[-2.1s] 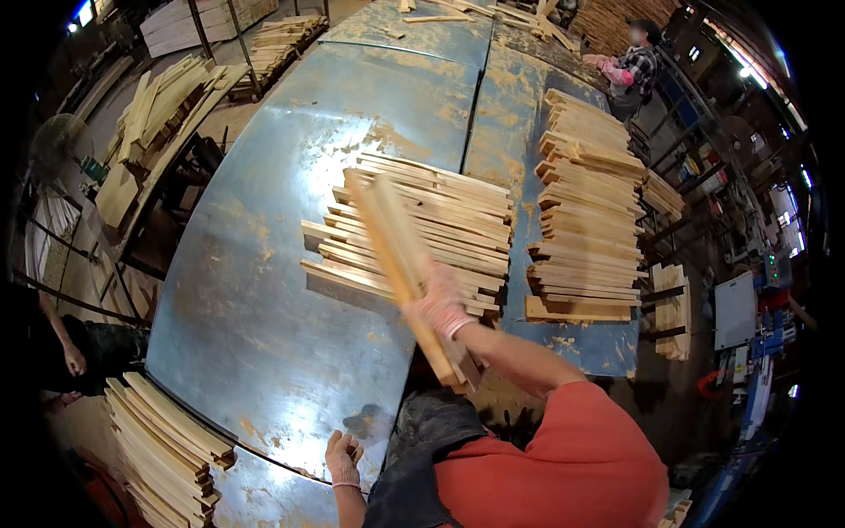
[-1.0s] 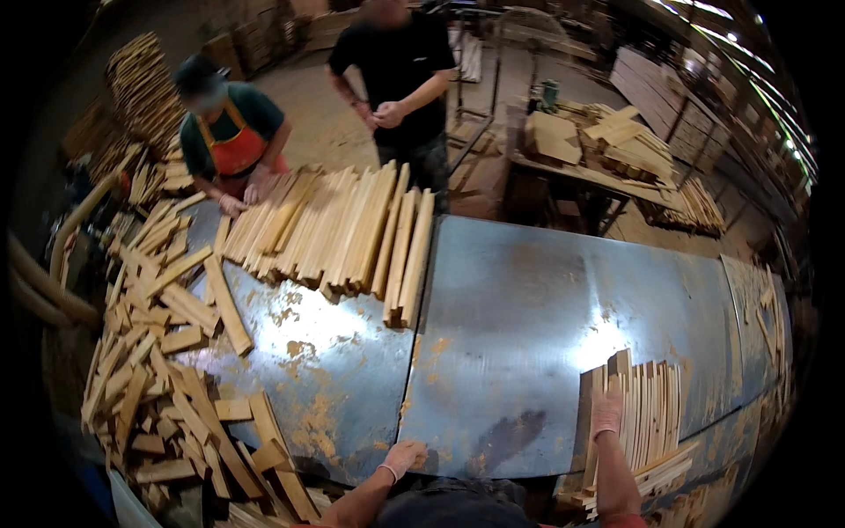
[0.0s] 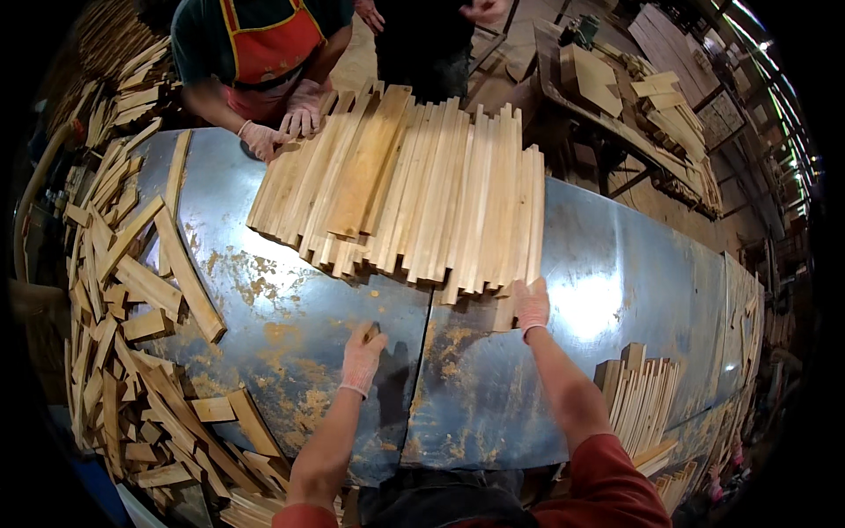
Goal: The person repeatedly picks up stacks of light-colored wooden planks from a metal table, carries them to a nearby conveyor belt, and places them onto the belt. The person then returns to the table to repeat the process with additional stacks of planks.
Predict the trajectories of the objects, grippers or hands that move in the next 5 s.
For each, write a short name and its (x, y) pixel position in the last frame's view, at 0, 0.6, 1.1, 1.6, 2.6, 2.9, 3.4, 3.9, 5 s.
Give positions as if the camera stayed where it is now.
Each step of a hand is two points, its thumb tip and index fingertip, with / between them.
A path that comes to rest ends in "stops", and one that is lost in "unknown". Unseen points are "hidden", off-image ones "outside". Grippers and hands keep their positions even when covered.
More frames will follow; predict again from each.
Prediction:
wide stack of light wooden planks: (473, 205) (498, 213) (505, 213) (507, 218) (526, 356) (518, 357) (525, 372) (519, 415) outside
left hand: (384, 336)/(373, 322) (427, 285)/(400, 279) (438, 294)/(415, 296) (465, 234)/(421, 225) (455, 391)/(435, 374) (447, 358)/(426, 339) (467, 365)/(452, 357) (456, 431)/(447, 410) outside
right hand: (516, 284)/(529, 284) (543, 285)/(553, 280) (553, 281)/(559, 278) (569, 240)/(573, 244) (582, 382)/(581, 375) (576, 368)/(577, 356) (580, 370)/(568, 363) (578, 403)/(565, 387) outside

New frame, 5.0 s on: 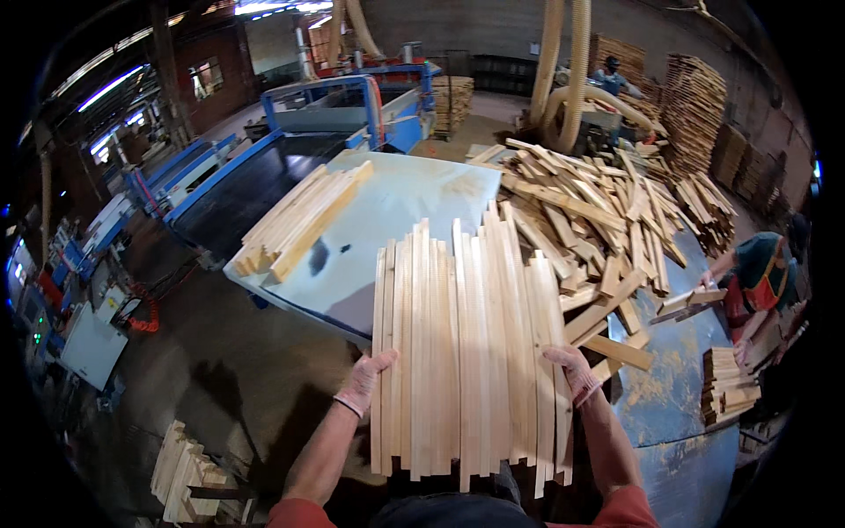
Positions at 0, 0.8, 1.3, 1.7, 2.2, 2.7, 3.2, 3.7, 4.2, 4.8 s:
wide stack of light wooden planks: (469, 354) (396, 272) (335, 236) (270, 220) (239, 210) stops
narrow stack of light wooden planks: (304, 218) (304, 218) (267, 199) (218, 190) (191, 180) (199, 175) hidden hidden hidden hidden
left hand: (390, 357)/(393, 347) (345, 226)/(329, 204) (255, 209)/(249, 206) (222, 207)/(216, 201) (209, 209)/(203, 202) (215, 206)/(226, 209) (294, 363)/(304, 369) (330, 390)/(329, 384) (421, 450)/(414, 442) outside
right hand: (541, 353)/(531, 348) (445, 262)/(451, 261) (364, 233)/(375, 234) (289, 215)/(296, 215) (248, 200)/(251, 210) (214, 257)/(218, 261) (320, 432)/(318, 437) (272, 468)/(262, 462) (279, 500)/(273, 490) outside

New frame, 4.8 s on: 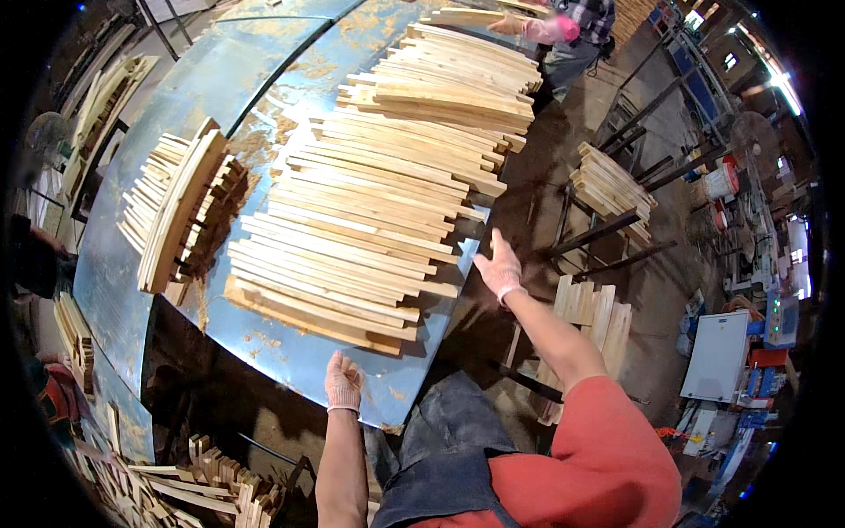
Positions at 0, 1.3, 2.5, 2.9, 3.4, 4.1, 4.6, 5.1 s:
wide stack of light wooden planks: (346, 257) (318, 275) (327, 279) (317, 329) (262, 514) outside outside outside
left hand: (335, 352)/(342, 360) (296, 354)/(290, 362) (289, 337)/(296, 334) (299, 391)/(296, 381) outside outside outside outside
right hand: (477, 258)/(494, 232) (426, 344)/(442, 293) (384, 233)/(380, 229) (380, 258)/(375, 256) (245, 456)/(230, 426) outside outside outside

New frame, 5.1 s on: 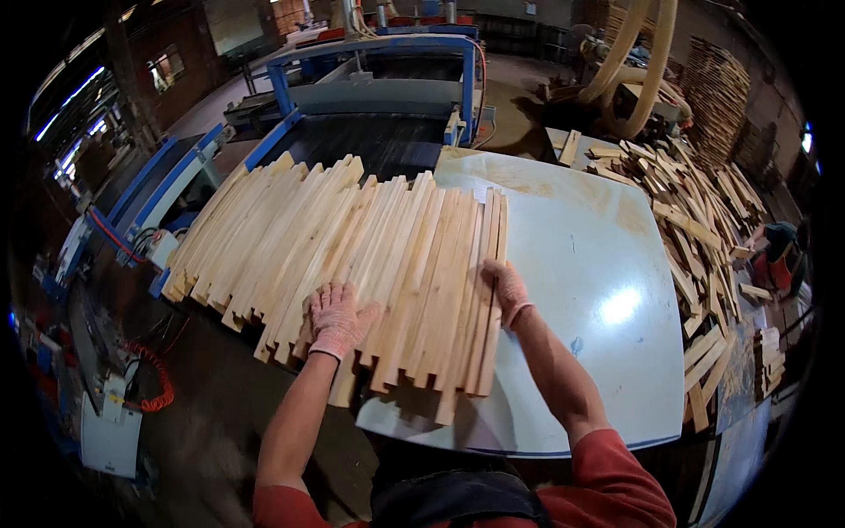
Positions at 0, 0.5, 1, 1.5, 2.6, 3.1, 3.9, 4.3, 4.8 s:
wide stack of light wooden planks: (416, 284) (415, 283) (442, 297) (482, 299) (470, 284) (479, 301) (471, 312) stops
left hand: (376, 307)/(348, 281) (389, 313)/(389, 284) (383, 313)/(382, 284) (380, 314)/(376, 283) (169, 254)/(152, 239) (166, 251)/(160, 235) (305, 422)/(306, 422) (302, 448)/(303, 443) (406, 468)/(395, 462)
right hand: (491, 262)/(489, 264) (450, 270)/(484, 249) (418, 269)/(440, 241) (390, 271)/(406, 251) (444, 304)/(460, 272) (453, 314)/(463, 294) (354, 470)/(379, 463) outside outside

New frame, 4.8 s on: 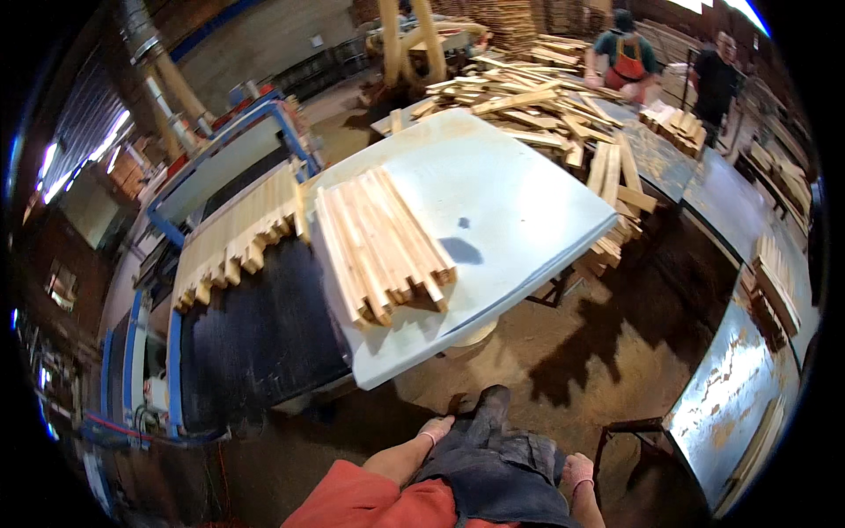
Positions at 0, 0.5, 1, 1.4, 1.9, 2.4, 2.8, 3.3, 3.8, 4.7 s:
stack of mixed wooden planks: (677, 128) (677, 128) (677, 128) (677, 128) (677, 128) (677, 128) (677, 128) (677, 128) (679, 130) (690, 144)
broad pale wooden plank: hidden hidden hidden (686, 120) (686, 120) (686, 120) (686, 120) (686, 120) (686, 120) (695, 135)
left hand: (452, 415)/(443, 422) (499, 388)/(492, 398) (569, 327)/(558, 334) (587, 311)/(580, 315) (655, 247)/(649, 252) (678, 190)/(674, 197) (671, 174)/(667, 182) (650, 147)/(642, 145) (650, 131)/(646, 132) (676, 143)/(668, 140)
right hand: (568, 461)/(576, 462) (567, 480)/(561, 483) (638, 403)/(635, 407) (680, 353)/(675, 359) (700, 297)/(697, 308) (709, 263)/(708, 267) (708, 219)/(708, 226) (700, 189)/(701, 191) (697, 152)/(699, 161) (708, 163)/(710, 169)

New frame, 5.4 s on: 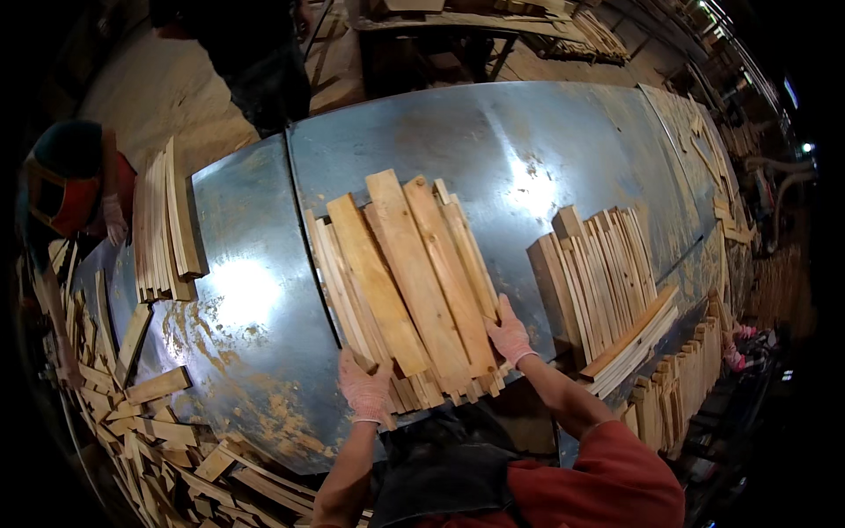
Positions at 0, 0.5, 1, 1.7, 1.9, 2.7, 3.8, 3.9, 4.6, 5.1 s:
yellowish wooden plank: (375, 284) (372, 274) (372, 278) (379, 290) (380, 293) (369, 304) (373, 328) (369, 332) (459, 386) (579, 326)
broad pale wooden plank: (417, 275) (410, 274) (410, 274) (407, 277) (403, 280) (388, 298) (389, 297) (389, 297) hidden hidden
orange-tan wooden plank: (450, 275) (463, 281) (450, 284) (443, 278) (448, 281) (435, 301) (419, 304) (413, 308) hidden hidden
left hand: (392, 362)/(354, 345) (410, 342)/(367, 315) (409, 338)/(368, 323) (389, 321)/(380, 324) (399, 317)/(393, 318) (372, 331)/(379, 327) (370, 355)/(380, 349) (367, 360)/(376, 354) (439, 418)/(428, 387) (522, 399)/(527, 375)
right hand: (486, 320)/(503, 296) (468, 315)/(482, 290) (443, 332)/(460, 298) (453, 331)/(464, 304) (451, 338)/(449, 318) (444, 345)/(441, 330) (404, 352)/(426, 316) (398, 349)/(425, 312) (441, 382)/(432, 362) (572, 358)/(590, 341)

